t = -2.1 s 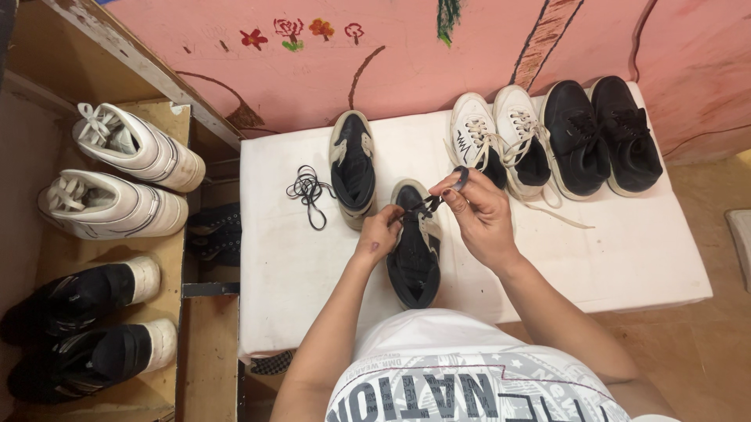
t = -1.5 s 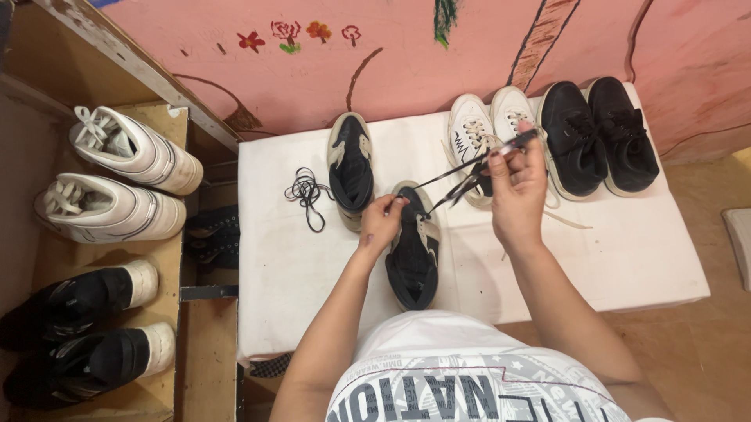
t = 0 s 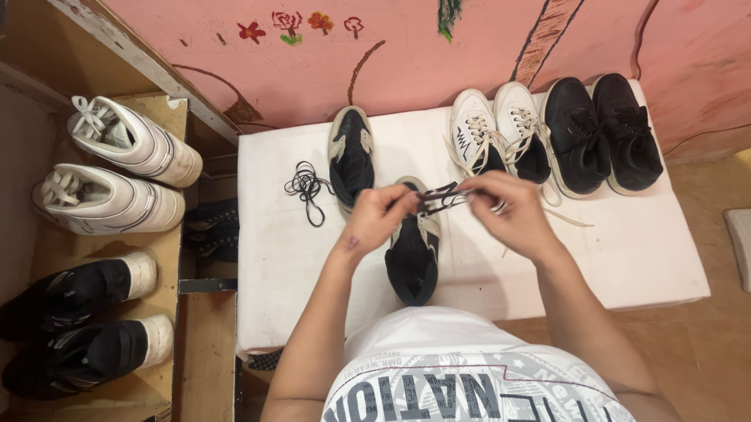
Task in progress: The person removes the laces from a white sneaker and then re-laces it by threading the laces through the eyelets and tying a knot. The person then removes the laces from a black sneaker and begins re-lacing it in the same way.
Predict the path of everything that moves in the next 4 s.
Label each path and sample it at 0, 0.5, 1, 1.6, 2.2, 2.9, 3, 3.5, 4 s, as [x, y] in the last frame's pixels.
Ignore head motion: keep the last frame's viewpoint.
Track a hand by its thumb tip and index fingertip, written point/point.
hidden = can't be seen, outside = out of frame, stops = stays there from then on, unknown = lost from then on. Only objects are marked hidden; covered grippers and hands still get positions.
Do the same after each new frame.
black shoelace: [439, 197] [437, 203] [439, 205] [436, 206] [436, 205] [425, 205] stops
left hand: [415, 198]/[413, 208] [418, 213]/[417, 209] [386, 215]/[390, 212] [407, 231]/[401, 222] [406, 230]/[400, 228] [391, 233]/[389, 221] [391, 233]/[389, 218] [386, 235]/[392, 221] [388, 236]/[396, 222]
right hand: [472, 200]/[462, 189] [454, 218]/[446, 189] [475, 209]/[467, 201] [415, 232]/[410, 222] [414, 235]/[411, 227] [409, 227]/[411, 224] [408, 226]/[410, 224] [407, 224]/[409, 223] [405, 229]/[406, 228]

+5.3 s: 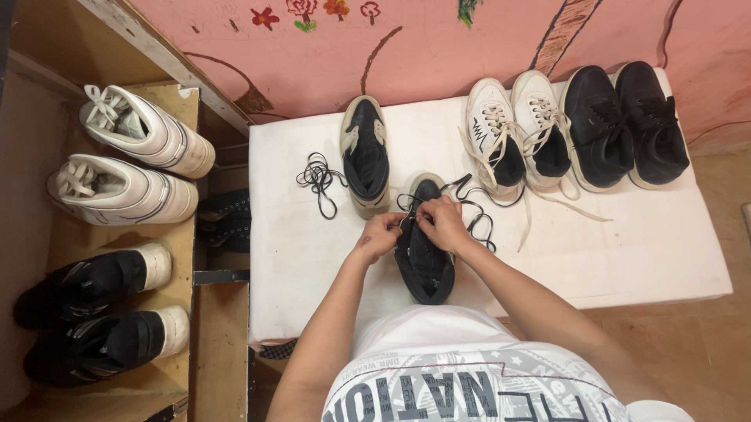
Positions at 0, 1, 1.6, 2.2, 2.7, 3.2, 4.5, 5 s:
black shoelace: [439, 197] [439, 196] [439, 198] [441, 199] [444, 196] [422, 207] stops
left hand: [400, 230]/[409, 218] [400, 209]/[400, 211] [397, 204]/[398, 206] [409, 205]/[414, 209] [402, 207]/[409, 211] [376, 242]/[376, 238] [403, 225]/[401, 222] [403, 233]/[403, 230]
right hand: [420, 219]/[420, 217] [433, 212]/[431, 206] [431, 230]/[427, 218] [427, 227]/[424, 222] [422, 211]/[413, 200] [435, 236]/[444, 219] [443, 236]/[449, 220] [444, 237]/[448, 220]

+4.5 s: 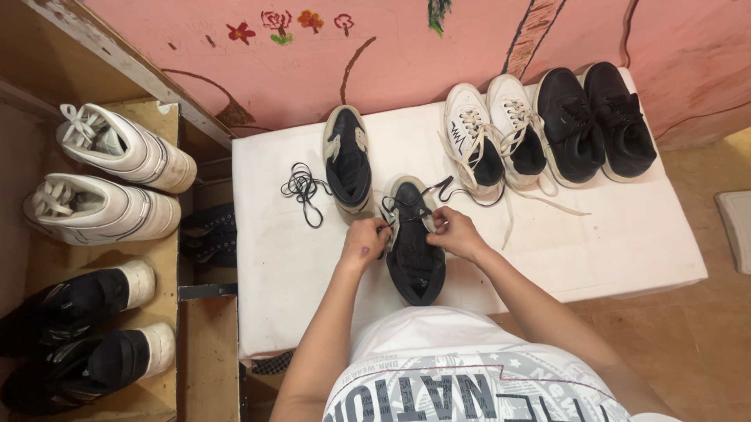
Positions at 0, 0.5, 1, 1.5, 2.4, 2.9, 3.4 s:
right hand: [429, 238]/[435, 221] [430, 239]/[434, 222] [439, 213]/[441, 207] [443, 206]/[439, 192] [447, 214]/[443, 200] [421, 228]/[428, 221] [428, 235]/[428, 223]

